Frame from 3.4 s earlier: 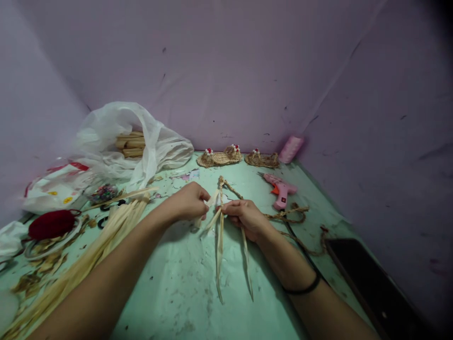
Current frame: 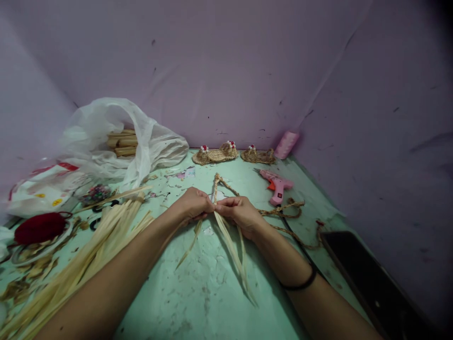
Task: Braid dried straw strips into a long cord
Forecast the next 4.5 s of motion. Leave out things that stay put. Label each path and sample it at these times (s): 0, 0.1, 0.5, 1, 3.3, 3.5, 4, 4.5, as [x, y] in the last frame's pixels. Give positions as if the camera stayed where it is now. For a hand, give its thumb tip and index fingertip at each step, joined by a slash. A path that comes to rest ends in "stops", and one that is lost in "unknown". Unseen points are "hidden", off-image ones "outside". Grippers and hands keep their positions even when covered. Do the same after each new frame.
right hand: [214, 207]/[214, 209] [214, 209]/[215, 209] [216, 211]/[215, 213] [222, 216]/[220, 219] [215, 213]/[215, 217] [216, 214]/[217, 220] [215, 213]/[216, 222] [219, 214]/[217, 221]

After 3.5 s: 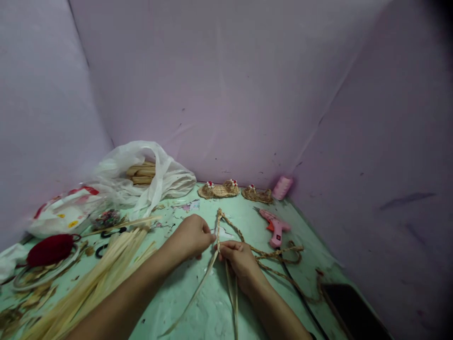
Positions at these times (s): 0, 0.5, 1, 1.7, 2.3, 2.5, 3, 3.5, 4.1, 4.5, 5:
left hand: [217, 246]/[214, 252] [211, 255]/[214, 256] [215, 252]/[212, 254] [215, 251]/[215, 253] [214, 255]/[211, 258] [213, 258]/[209, 260] [216, 245]/[213, 252] [219, 259]/[214, 263] [218, 257]/[211, 261] [219, 256]/[212, 256] [215, 265]/[211, 272]
right hand: [220, 251]/[221, 258] [219, 250]/[218, 260] [222, 251]/[220, 259] [219, 251]/[220, 262] [219, 254]/[226, 261] [220, 256]/[221, 261] [219, 254]/[222, 258] [222, 258]/[221, 262] [221, 266]/[218, 270] [223, 250]/[218, 255] [219, 259]/[219, 261]

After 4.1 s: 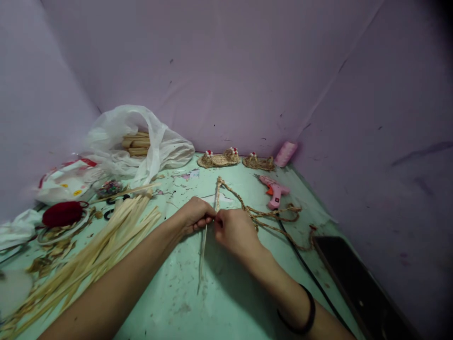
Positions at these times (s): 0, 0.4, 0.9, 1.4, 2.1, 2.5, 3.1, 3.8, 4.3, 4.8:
left hand: [215, 217]/[209, 219] [216, 215]/[209, 216] [212, 222]/[210, 228] [220, 225]/[215, 230] [216, 220]/[213, 222] [216, 222]/[213, 224] [215, 220]/[215, 222] [209, 224]/[207, 230] [216, 222]/[211, 231] [214, 225]/[211, 228]
right hand: [218, 223]/[216, 227] [220, 211]/[216, 215] [217, 218]/[217, 220] [215, 216]/[217, 217] [221, 220]/[218, 221] [225, 219]/[220, 220] [215, 233]/[216, 236] [218, 222]/[219, 225] [215, 220]/[218, 222] [215, 225]/[216, 224]

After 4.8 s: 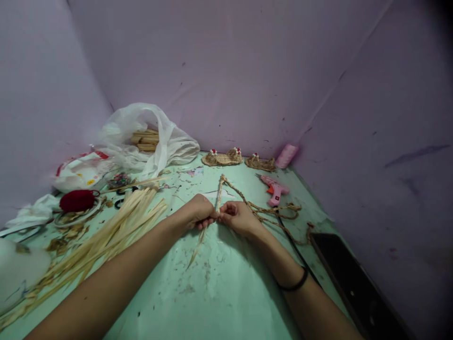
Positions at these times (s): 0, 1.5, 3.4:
left hand: [218, 217]/[215, 219] [214, 216]/[208, 216] [221, 233]/[218, 232]

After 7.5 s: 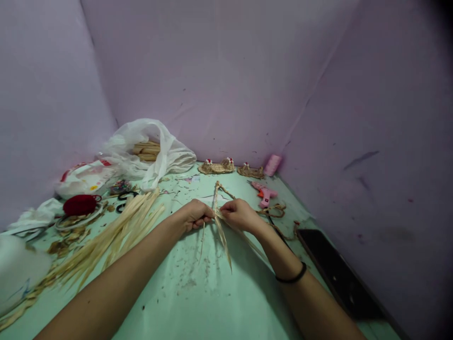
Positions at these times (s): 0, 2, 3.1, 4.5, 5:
single dried straw strip: [244, 237] [228, 241] hidden hidden hidden
right hand: [223, 215]/[223, 222] [220, 212]/[220, 215] [213, 213]/[214, 214] [218, 216]/[221, 218] [220, 219]/[223, 219]

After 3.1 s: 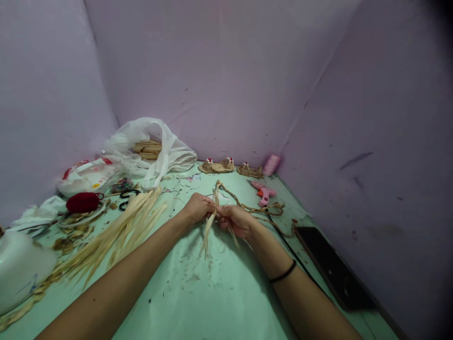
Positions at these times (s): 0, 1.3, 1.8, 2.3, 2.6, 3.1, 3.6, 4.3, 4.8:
right hand: [215, 211]/[216, 212] [220, 214]/[223, 216] [222, 217]/[226, 216] unknown

